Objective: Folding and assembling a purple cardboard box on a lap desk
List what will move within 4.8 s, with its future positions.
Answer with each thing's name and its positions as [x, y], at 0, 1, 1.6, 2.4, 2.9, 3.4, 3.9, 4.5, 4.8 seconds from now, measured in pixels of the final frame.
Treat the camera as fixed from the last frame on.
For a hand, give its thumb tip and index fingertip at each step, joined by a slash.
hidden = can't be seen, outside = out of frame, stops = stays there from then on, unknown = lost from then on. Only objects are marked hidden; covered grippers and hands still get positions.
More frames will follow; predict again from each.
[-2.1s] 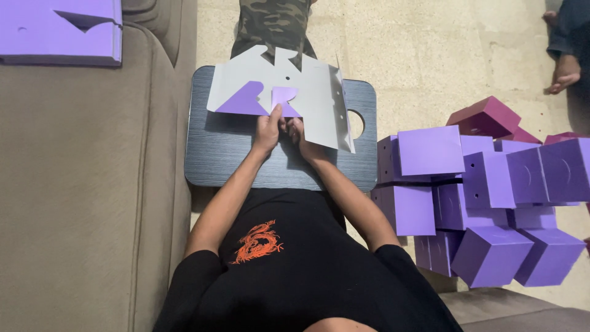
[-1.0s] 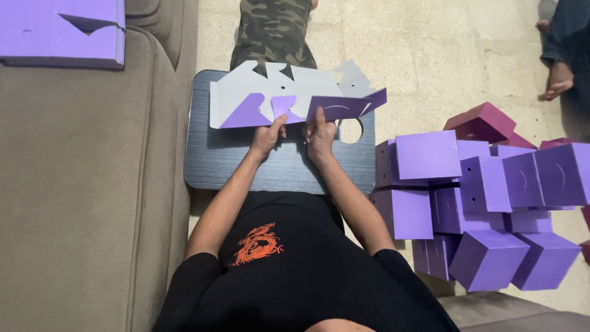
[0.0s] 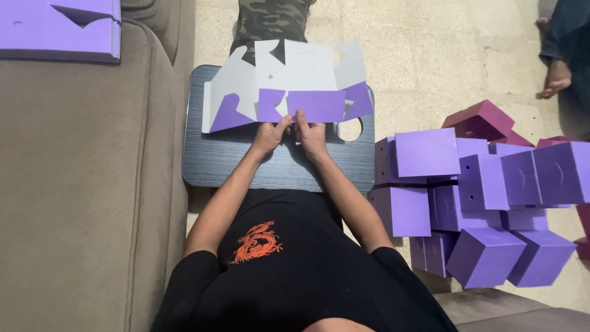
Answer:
purple and white die-cut cardboard box blank: [288, 83] [277, 82] [269, 84] [267, 80] stops
left hand: [292, 119]/[292, 132] [284, 109]/[287, 127] stops
right hand: [298, 109]/[294, 127] [300, 108]/[296, 123] [299, 108]/[295, 123] [304, 107]/[296, 122] [306, 106]/[296, 121] [316, 103]/[308, 116] [312, 105]/[306, 121] [324, 109]/[312, 122] [326, 107]/[314, 122]

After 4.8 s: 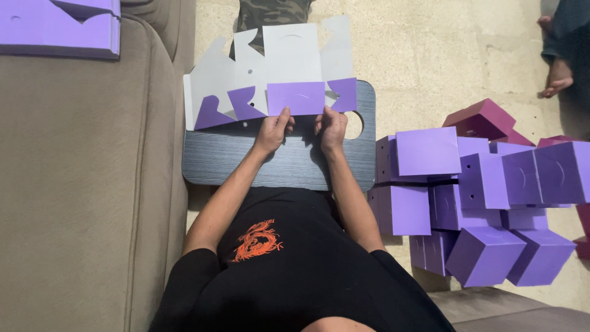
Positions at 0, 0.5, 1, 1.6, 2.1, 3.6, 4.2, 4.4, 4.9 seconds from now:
purple and white die-cut cardboard box blank: [268, 77] [268, 78] [268, 79] [268, 80] [268, 80] [302, 95] [301, 97] [294, 98] [314, 93]
left hand: [288, 108]/[295, 124] [288, 108]/[295, 124] [288, 108]/[295, 123] [288, 108]/[295, 124] [288, 108]/[294, 124] [285, 118]/[283, 133] [265, 101]/[269, 105] [257, 98]/[264, 98] [231, 102]/[265, 90]
right hand: [327, 106]/[315, 121] [329, 105]/[320, 123] [336, 105]/[329, 123] [342, 104]/[335, 121] [347, 104]/[339, 121] [359, 104]/[338, 91] [332, 113]/[327, 97] [323, 119]/[323, 99] [310, 125]/[306, 122]

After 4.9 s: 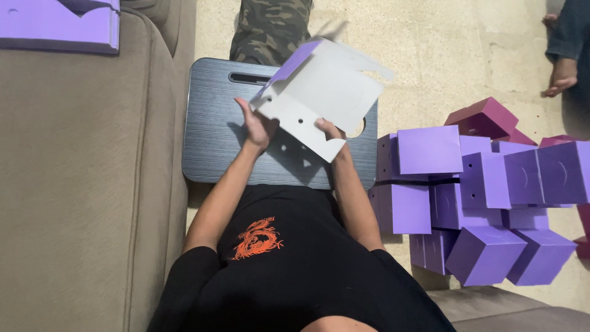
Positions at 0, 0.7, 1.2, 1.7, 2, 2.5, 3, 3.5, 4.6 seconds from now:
purple and white die-cut cardboard box blank: [315, 90] [314, 81] [336, 103] [343, 112] [344, 112] [351, 107] [348, 103] stops
left hand: [231, 99]/[266, 88] [281, 103]/[286, 105] [279, 107]/[283, 111] [286, 114]/[285, 115] [279, 104]/[292, 123] [295, 110]/[289, 132] [299, 111]/[291, 134] [301, 110]/[292, 133] [298, 111]/[296, 129]
right hand: [311, 123]/[307, 120] [304, 114]/[337, 90] [295, 113]/[322, 89] [285, 121]/[297, 113] [284, 120]/[292, 129] [307, 112]/[300, 135] [297, 113]/[295, 136] [309, 110]/[293, 127] [307, 110]/[295, 127]

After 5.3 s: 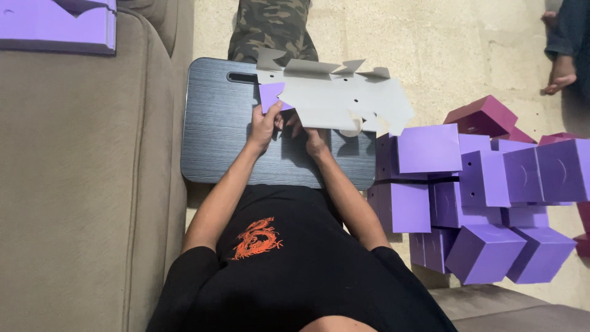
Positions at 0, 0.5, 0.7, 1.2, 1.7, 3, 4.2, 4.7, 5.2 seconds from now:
purple and white die-cut cardboard box blank: [334, 93] [333, 90] [336, 89] [330, 89] [325, 90] [312, 89] [296, 89] [290, 86] [290, 87]
left hand: [281, 100]/[278, 118] [282, 102]/[277, 120] [285, 101]/[285, 121] [296, 113]/[296, 131] [288, 109]/[287, 128] [279, 101]/[285, 122] [282, 103]/[288, 124] [275, 99]/[277, 118] [277, 101]/[280, 120]
right hand: [305, 119]/[288, 121] [303, 105]/[298, 119] [302, 105]/[301, 118] [299, 107]/[296, 125] [303, 106]/[298, 122] [303, 105]/[295, 119] [297, 109]/[290, 119] [306, 111]/[294, 113] [305, 105]/[299, 118]

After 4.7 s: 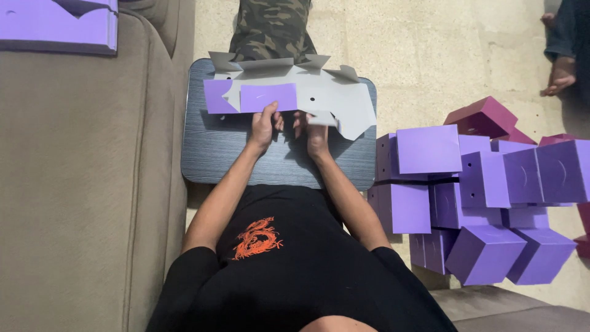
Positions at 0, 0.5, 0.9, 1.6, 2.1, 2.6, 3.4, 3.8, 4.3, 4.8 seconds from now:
purple and white die-cut cardboard box blank: [290, 88] [291, 89] [282, 90] [277, 90] [273, 88] stops
left hand: [276, 101]/[277, 120] [277, 103]/[280, 122] [288, 109]/[289, 124] stops
right hand: [307, 113]/[294, 115] [306, 107]/[300, 120] [300, 110]/[295, 124] [300, 109]/[295, 121] [301, 107]/[295, 120] [301, 108]/[294, 121] [306, 110]/[296, 115] [311, 109]/[304, 120] stops

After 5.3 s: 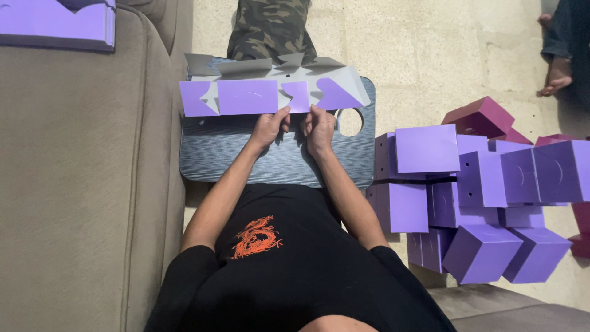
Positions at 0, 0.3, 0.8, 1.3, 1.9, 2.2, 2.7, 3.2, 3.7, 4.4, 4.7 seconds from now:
right hand: [313, 106]/[305, 121] [315, 104]/[309, 120] [319, 104]/[312, 119] [322, 103]/[315, 120] [328, 101]/[322, 119] [331, 102]/[325, 119] [338, 103]/[331, 118] [345, 103]/[335, 118] [348, 104]/[338, 120] [361, 104]/[342, 118] [370, 111]/[343, 119]

